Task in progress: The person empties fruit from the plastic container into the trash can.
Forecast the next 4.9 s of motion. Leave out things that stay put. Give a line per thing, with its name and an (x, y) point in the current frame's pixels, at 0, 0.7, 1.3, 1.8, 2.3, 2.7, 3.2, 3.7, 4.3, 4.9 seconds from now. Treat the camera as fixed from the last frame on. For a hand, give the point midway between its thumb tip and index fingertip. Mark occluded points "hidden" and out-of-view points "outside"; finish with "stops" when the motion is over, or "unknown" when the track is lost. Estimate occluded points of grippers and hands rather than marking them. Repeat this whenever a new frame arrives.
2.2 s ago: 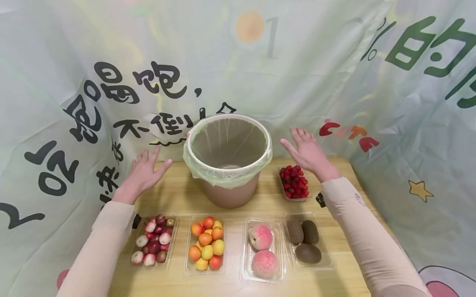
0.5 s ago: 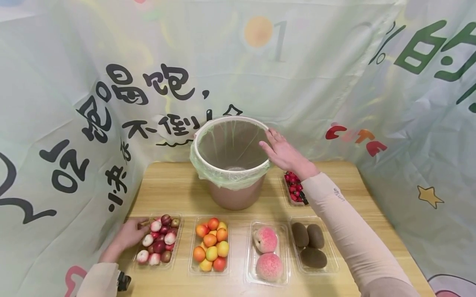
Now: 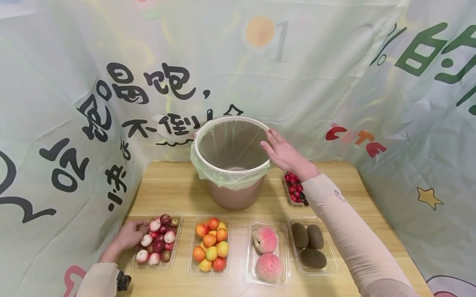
clear plastic plum container: (158, 241) (159, 225) (162, 189) (165, 163) (173, 145) (182, 135) (200, 128) (215, 125) (219, 126) (221, 125)
left hand: (152, 229) (149, 217) (150, 182) (152, 157) (162, 140) (168, 129) (185, 123) (199, 120) (205, 115) (205, 114)

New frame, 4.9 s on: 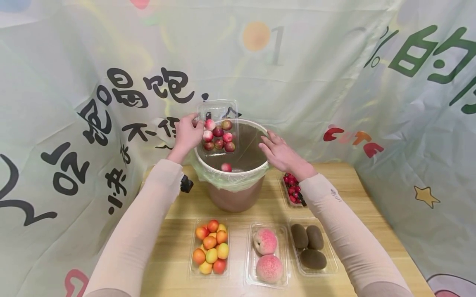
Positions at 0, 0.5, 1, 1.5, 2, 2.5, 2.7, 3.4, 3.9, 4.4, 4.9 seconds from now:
clear plastic plum container: (219, 127) (220, 124) (219, 124) (219, 124) (221, 125) (221, 125) (222, 125) (222, 125) (220, 124) (207, 120) (177, 119)
left hand: (203, 116) (205, 114) (204, 111) (204, 112) (206, 112) (208, 110) (208, 110) (208, 111) (206, 110) (192, 104) (161, 111)

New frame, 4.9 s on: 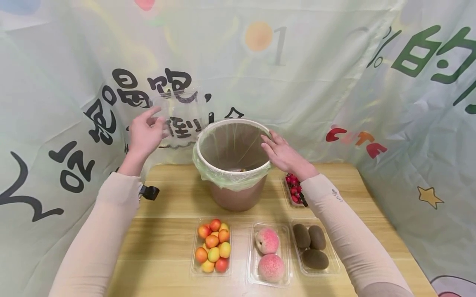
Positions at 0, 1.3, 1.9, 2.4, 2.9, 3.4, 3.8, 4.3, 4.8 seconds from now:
clear plastic plum container: (181, 119) (160, 172) (160, 191) (163, 206) (164, 219) (165, 226) (166, 230) stops
left hand: (164, 111) (143, 159) (147, 181) (150, 197) (152, 210) (154, 219) (157, 225) (156, 230) (153, 206)

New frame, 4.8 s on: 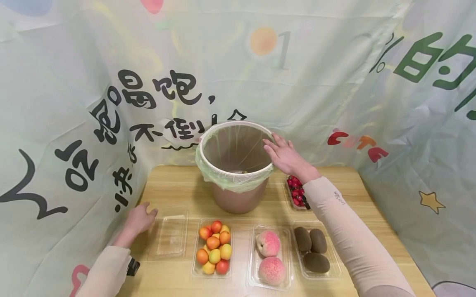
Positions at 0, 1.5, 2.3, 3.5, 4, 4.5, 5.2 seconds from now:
clear plastic apricot container: (214, 248) (214, 248) (215, 249) (209, 226) (206, 218) (203, 213) (206, 181)
left hand: (155, 206) (199, 233) (204, 238) (196, 217) (192, 208) (189, 199) (190, 173)

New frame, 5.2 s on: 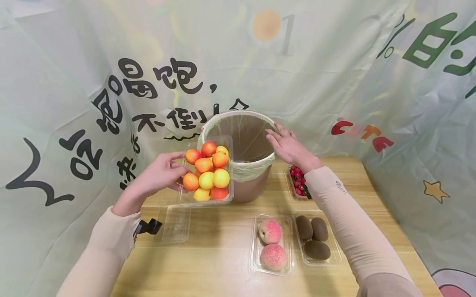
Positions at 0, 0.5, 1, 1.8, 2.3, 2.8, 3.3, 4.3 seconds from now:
clear plastic apricot container: (207, 172) (212, 151) (226, 132) (229, 123) (229, 123) (230, 121) (231, 119) (230, 115)
left hand: (192, 163) (199, 146) (212, 128) (214, 120) (212, 114) (215, 112) (216, 109) (214, 107)

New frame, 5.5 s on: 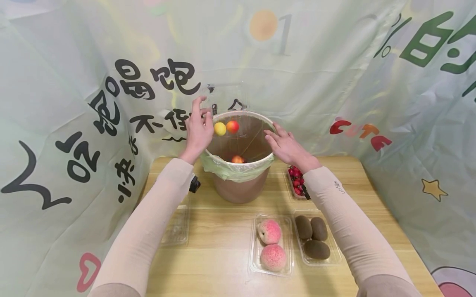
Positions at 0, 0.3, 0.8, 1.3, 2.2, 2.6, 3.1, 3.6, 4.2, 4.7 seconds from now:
clear plastic apricot container: (228, 112) (229, 112) (229, 111) (229, 111) (225, 114) (225, 124) (221, 136) (215, 152) (213, 182) (214, 198)
left hand: (211, 104) (212, 105) (213, 103) (214, 103) (209, 107) (208, 115) (203, 127) (197, 144) (199, 173) (201, 189)

